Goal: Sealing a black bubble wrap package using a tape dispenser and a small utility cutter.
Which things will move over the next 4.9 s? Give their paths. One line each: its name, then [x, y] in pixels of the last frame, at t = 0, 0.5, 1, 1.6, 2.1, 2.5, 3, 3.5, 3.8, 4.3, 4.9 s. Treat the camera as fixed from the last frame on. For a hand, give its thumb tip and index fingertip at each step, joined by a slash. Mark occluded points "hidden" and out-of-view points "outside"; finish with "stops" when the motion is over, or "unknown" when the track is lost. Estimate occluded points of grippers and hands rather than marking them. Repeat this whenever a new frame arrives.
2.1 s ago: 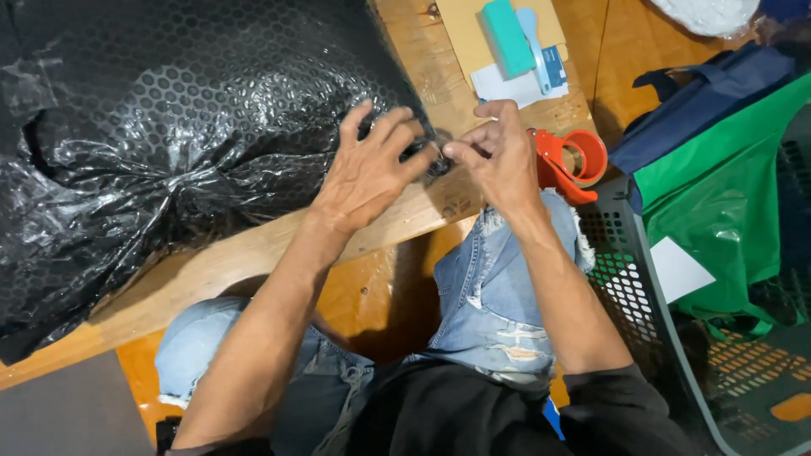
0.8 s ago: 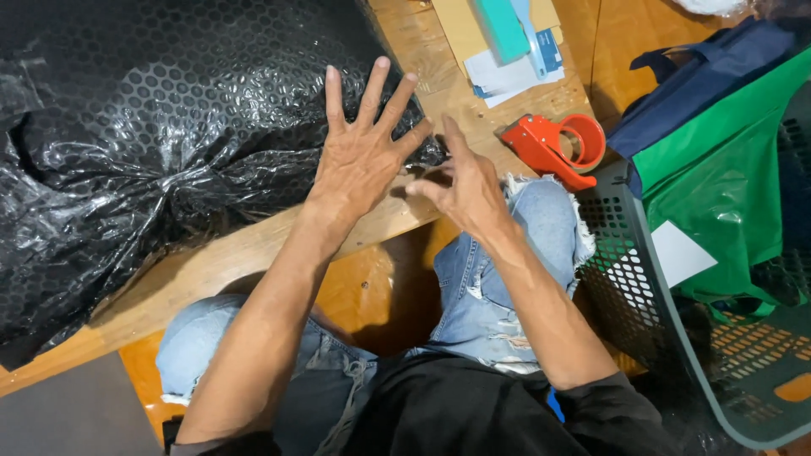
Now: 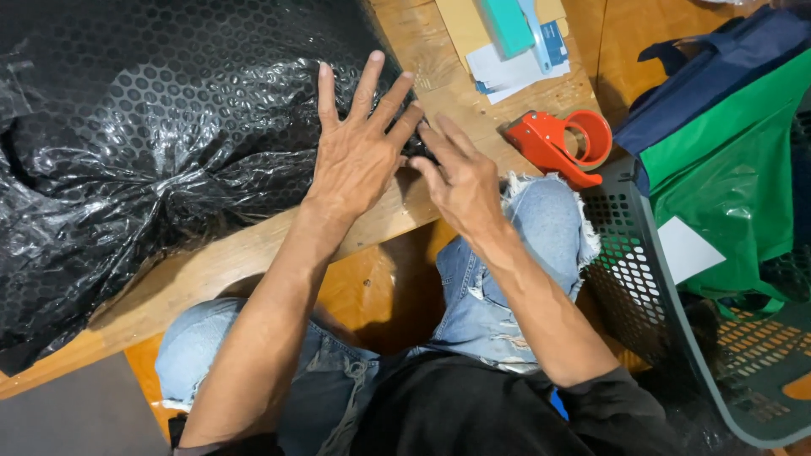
black bubble wrap package: [184, 114] [188, 104] [199, 100] [296, 80] [300, 83] [317, 80] [314, 87] [321, 85] stops
left hand: [399, 150]/[414, 105] [414, 147]/[418, 139] outside/[33, 197] [102, 163]/[75, 135] [179, 240]/[92, 204] [170, 273]/[170, 263] [200, 250]/[186, 252] [223, 232]/[195, 254] [219, 231]/[176, 250] [229, 238]/[163, 234] [232, 245]/[202, 240]
right hand: [416, 164]/[423, 133] [425, 155]/[429, 141] [412, 123]/[433, 81] [459, 6]/outside [245, 239]/[241, 215] [212, 266]/[210, 253] [244, 226]/[237, 235] [246, 237]/[248, 241] [242, 247]/[247, 255] [234, 257]/[243, 260] [220, 259]/[228, 255]

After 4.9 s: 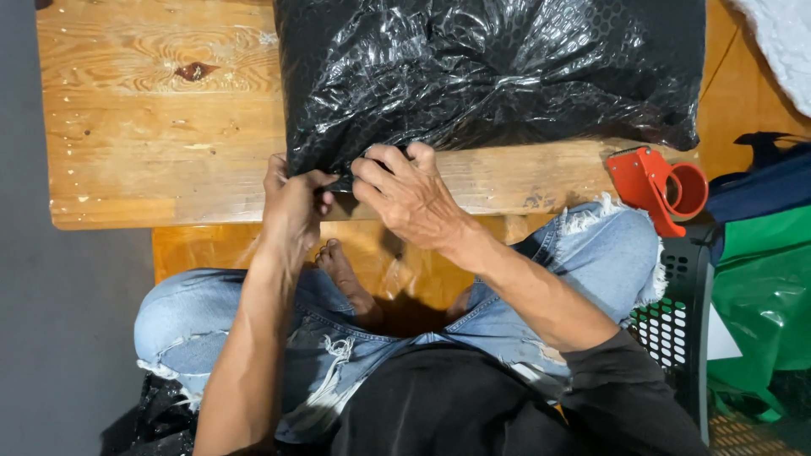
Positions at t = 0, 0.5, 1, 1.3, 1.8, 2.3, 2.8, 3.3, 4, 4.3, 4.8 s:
orange tape dispenser: [655, 187] [655, 187] [655, 187] [655, 187] [660, 183] [658, 212] [450, 264] [429, 283] [424, 293] [422, 284] [437, 263]
left hand: [331, 179]/[304, 163] [360, 180]/[339, 166] [335, 167]/[326, 167] [328, 158]/[296, 161] [322, 167]/[302, 162] [305, 162]/[288, 149] [361, 237]/[354, 215] [394, 245]/[384, 220] [356, 233]/[331, 206] [377, 246]/[347, 218] [440, 296]/[464, 275]
right hand: [356, 184]/[356, 185] [355, 172]/[354, 171] [358, 150]/[370, 128] [371, 141]/[390, 142] [642, 210]/[676, 216] [656, 237]/[685, 235] [454, 284]/[450, 276] [435, 297]/[449, 299] [421, 326]/[440, 300] [417, 321]/[437, 303] [443, 285]/[452, 287]

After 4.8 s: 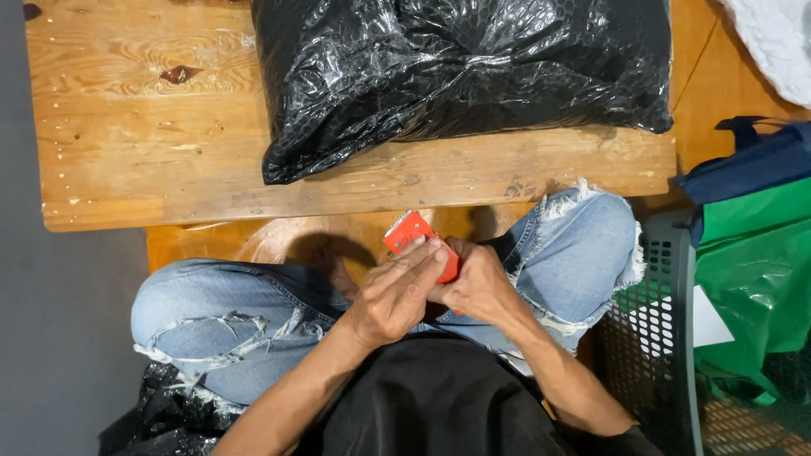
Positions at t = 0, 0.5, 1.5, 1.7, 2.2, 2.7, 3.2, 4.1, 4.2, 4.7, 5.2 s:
black bubble wrap package: [459, 66] [459, 66] [459, 66] [459, 66] [467, 53] [455, 39] [457, 37] [456, 37] [455, 37] [459, 38] [462, 40]
orange tape dispenser: [422, 246] [439, 216] [475, 166] stops
strip of clear tape: hidden hidden [411, 227] [408, 233] [398, 221] hidden hidden [303, 136] [302, 134] [300, 123] hidden
left hand: [426, 277]/[448, 255] [399, 247]/[368, 201] [349, 239]/[354, 193] [375, 236]/[333, 194] [312, 167]/[303, 162] [296, 161]/[292, 157] [303, 152]/[288, 151] [314, 155]/[292, 141] [315, 155]/[292, 146] [310, 158]/[298, 121] [312, 154]/[295, 114]
right hand: [432, 272]/[441, 273] [445, 255]/[461, 219] [426, 222]/[421, 220] [434, 228]/[434, 232] [421, 216]/[424, 214] [312, 156]/[323, 156] [302, 125]/[310, 122] [313, 119]/[279, 85] [311, 123]/[278, 76] [304, 114]/[314, 105] [330, 159]/[305, 104]

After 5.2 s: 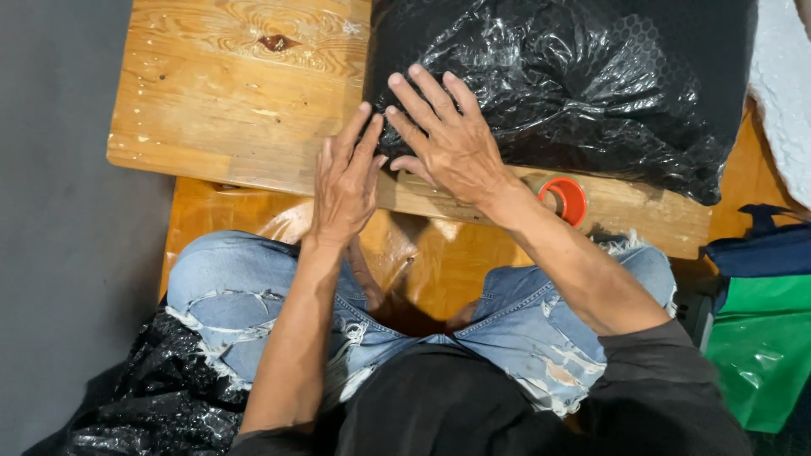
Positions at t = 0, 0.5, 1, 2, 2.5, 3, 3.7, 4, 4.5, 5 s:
black bubble wrap package: [558, 86] [556, 85] [556, 86] [559, 89] [563, 96] [571, 96] [590, 116] stops
orange tape dispenser: [555, 203] [555, 203] [555, 203] [555, 203] [544, 210] [538, 210] [522, 228] [509, 272] [477, 275] [464, 283]
left hand: [378, 156]/[378, 117] [393, 168]/[372, 113] [386, 165]/[385, 128] [409, 150]/[405, 122] [464, 149]/[467, 132] [466, 153]/[460, 130] [437, 124]/[433, 120] [444, 209]/[444, 193] [452, 235]/[439, 212] [438, 220]/[421, 201]
right hand: [397, 165]/[390, 109] [410, 168]/[388, 104] [398, 153]/[388, 109] [494, 212]/[511, 188] [511, 221]/[534, 202] [499, 237]/[529, 208] [493, 254]/[522, 231] [479, 292]/[495, 287] [446, 311]/[474, 290] [445, 317]/[465, 297]

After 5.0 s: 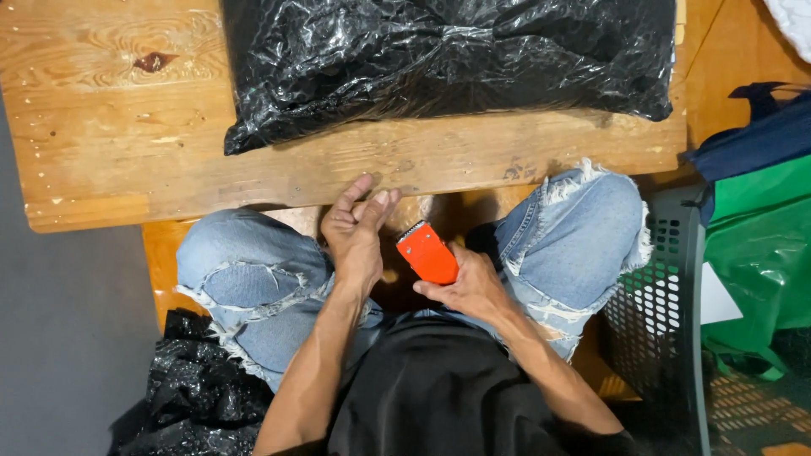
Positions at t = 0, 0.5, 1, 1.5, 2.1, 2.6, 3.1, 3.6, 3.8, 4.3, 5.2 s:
black bubble wrap package: [449, 56] [449, 56] [449, 56] [449, 56] [449, 56] [449, 56] [435, 36] [419, 37] [417, 32] [414, 24] [422, 25]
orange tape dispenser: [427, 253] [424, 260] [434, 252] [446, 198] [475, 171] stops
strip of clear tape: [398, 215] [398, 217] hidden hidden [425, 181] [424, 218] [477, 189] [419, 137] [397, 118] [347, 74] [359, 38]
left hand: [383, 195]/[366, 179] [375, 195]/[361, 183] [423, 227]/[418, 207] [469, 264]/[481, 256] [353, 189]/[357, 154] [429, 237]/[370, 183] [375, 118]/[350, 72] [340, 95]/[337, 90] [337, 87]/[338, 86] [356, 90]/[327, 65] [356, 45]/[321, 65]
right hand: [420, 291]/[439, 266] [417, 296]/[434, 271] [421, 280]/[439, 264] [460, 238]/[476, 214] [458, 189]/[458, 166] [452, 231]/[455, 230] [504, 192]/[515, 175] [395, 134]/[407, 124] [376, 115]/[380, 96] [360, 66]/[360, 41] [374, 15]/outside

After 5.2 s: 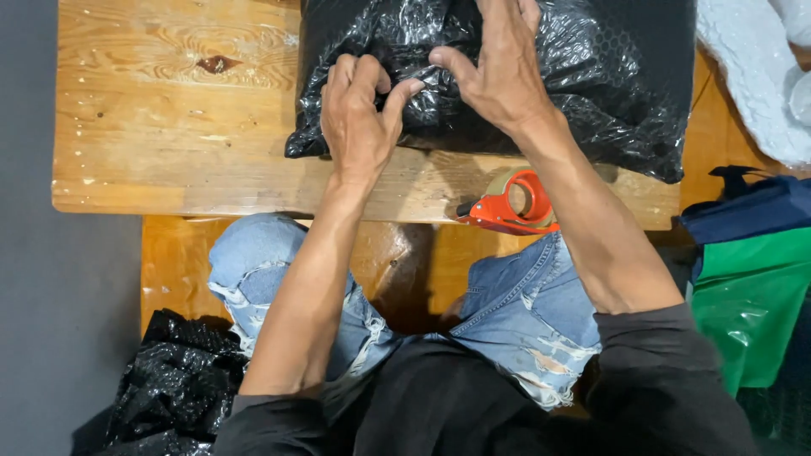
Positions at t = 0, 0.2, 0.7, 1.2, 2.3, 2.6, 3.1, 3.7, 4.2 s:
orange tape dispenser: [512, 205] [512, 205] [512, 205] [512, 205] [512, 205] [512, 205] [512, 205] [667, 199] [682, 196]
left hand: [418, 81]/[384, 94] [407, 79]/[390, 90] [404, 76]/[378, 78] [406, 71]/[377, 84] [412, 100]/[414, 85] [415, 116]/[415, 58] [424, 99]/[422, 61] [435, 119]/[437, 63] [454, 118]/[453, 55]
right hand: [439, 58]/outside [404, 91]/outside [394, 107]/outside [385, 81]/outside [408, 114]/[444, 15] [426, 102]/[444, 29] [511, 206]/[532, 193] [629, 223]/[659, 223] [651, 202]/[671, 215]

